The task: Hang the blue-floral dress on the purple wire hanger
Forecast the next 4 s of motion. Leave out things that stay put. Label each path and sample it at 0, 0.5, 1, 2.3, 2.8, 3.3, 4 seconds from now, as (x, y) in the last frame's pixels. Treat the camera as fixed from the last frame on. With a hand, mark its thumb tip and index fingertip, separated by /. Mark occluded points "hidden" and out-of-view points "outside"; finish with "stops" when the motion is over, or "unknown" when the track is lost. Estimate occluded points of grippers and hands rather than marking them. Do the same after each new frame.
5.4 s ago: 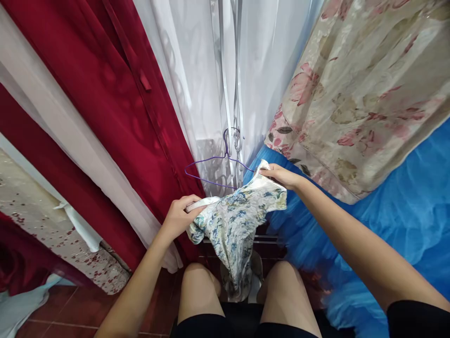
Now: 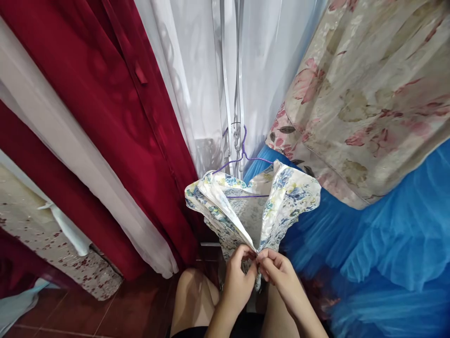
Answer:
blue-floral dress: (247, 214) (244, 212) (238, 222) (251, 230) (278, 239) (285, 282) (226, 231)
left hand: (256, 259)/(257, 259) (249, 257)/(249, 262) (248, 274)/(251, 274) (202, 218)/(203, 218) (268, 242)/(268, 224) (227, 253)/(220, 260) (201, 179)/(205, 175)
right hand: (256, 256)/(258, 266) (253, 250)/(256, 259) (247, 184)/(248, 190) (268, 238)/(268, 247) (279, 263)/(257, 255) (319, 279)/(311, 263) (254, 211)/(251, 211)

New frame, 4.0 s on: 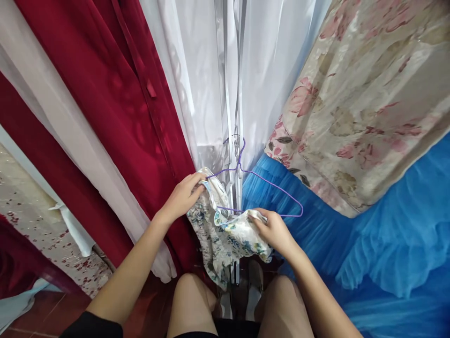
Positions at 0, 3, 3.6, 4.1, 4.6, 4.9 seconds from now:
blue-floral dress: (225, 235) (219, 241) (224, 220) (228, 220) (224, 223) (231, 226)
purple wire hanger: (240, 182) (229, 176) (224, 174) stops
left hand: (203, 185)/(207, 181) (202, 263)/(216, 255) (226, 267)/(218, 256) (235, 262)/(238, 262) (237, 246)/(240, 244) (229, 198)/(236, 194)
right hand: (252, 217)/(249, 216) (243, 253)/(242, 256) (232, 259)/(240, 273) (230, 238)/(231, 249) (236, 196)/(235, 201) (236, 199)/(240, 206)

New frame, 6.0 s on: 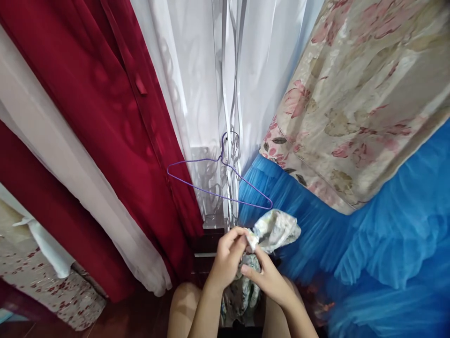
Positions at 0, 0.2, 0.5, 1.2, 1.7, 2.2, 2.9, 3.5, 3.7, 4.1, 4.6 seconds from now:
blue-floral dress: (259, 242) (253, 287) (292, 293) (237, 242) (237, 227) (239, 226) (245, 264) (227, 277) (254, 243) (251, 238) (238, 234)
purple wire hanger: (220, 174) (220, 174) (220, 174) (220, 174) (220, 174) (229, 177) (195, 209) (233, 210) (259, 167) (242, 181) (244, 179)
left hand: (244, 236)/(248, 239) (257, 245)/(262, 240) (259, 289)/(251, 292) (205, 238)/(198, 247) (186, 198)/(180, 195) (185, 182)/(184, 175) (179, 173)/(179, 193) (240, 197)/(249, 198) unknown
right hand: (243, 261)/(242, 243) (256, 260)/(247, 260) (305, 266)/(301, 260) (260, 180)/(258, 181) (262, 184)/(258, 183) (269, 190)/(262, 189) (279, 217)/(249, 226) (306, 216)/(300, 229) (318, 191)/(314, 198) (310, 195)/(305, 195) (252, 248)/(249, 265)

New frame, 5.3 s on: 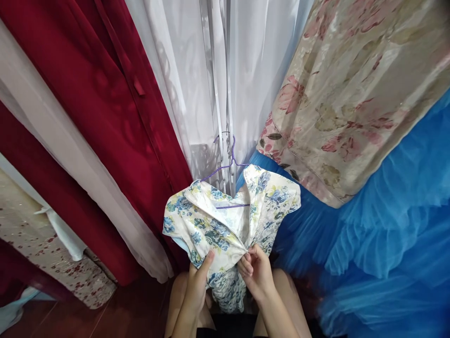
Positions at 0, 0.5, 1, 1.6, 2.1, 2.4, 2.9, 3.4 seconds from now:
blue-floral dress: (229, 230) (236, 220) (233, 225) (238, 221) (236, 209) (247, 225) (278, 225) (263, 281)
left hand: (211, 250)/(206, 239) (229, 258)/(223, 249) (238, 268)/(247, 270) (234, 185)/(236, 192) (172, 184)/(175, 189) (203, 224)/(206, 226) (271, 234)/(277, 230) (239, 273)/(230, 268)
right hand: (247, 249)/(251, 262) (235, 254)/(230, 264) (244, 185)/(237, 190) (242, 195)/(237, 202) (237, 223)/(233, 231) (258, 241)/(256, 250) (267, 250)/(262, 262) (280, 277)/(285, 272)

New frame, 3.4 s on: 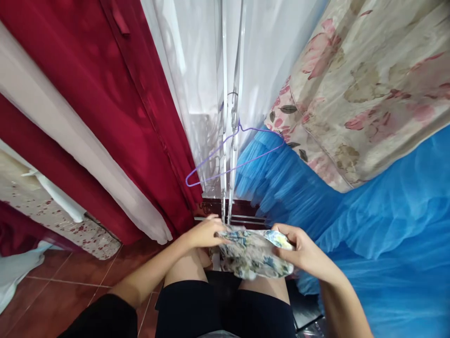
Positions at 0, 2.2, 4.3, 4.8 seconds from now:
blue-floral dress: (255, 253) (231, 204) (216, 209) (219, 209)
purple wire hanger: (237, 146) (234, 147) (225, 153) (226, 153)
left hand: (232, 245)/(224, 240) (174, 170)/(176, 166) (203, 232)/(200, 217) (212, 240)/(210, 225)
right hand: (273, 252)/(278, 248) (302, 158)/(286, 167) (223, 211)/(227, 225) (235, 217)/(236, 221)

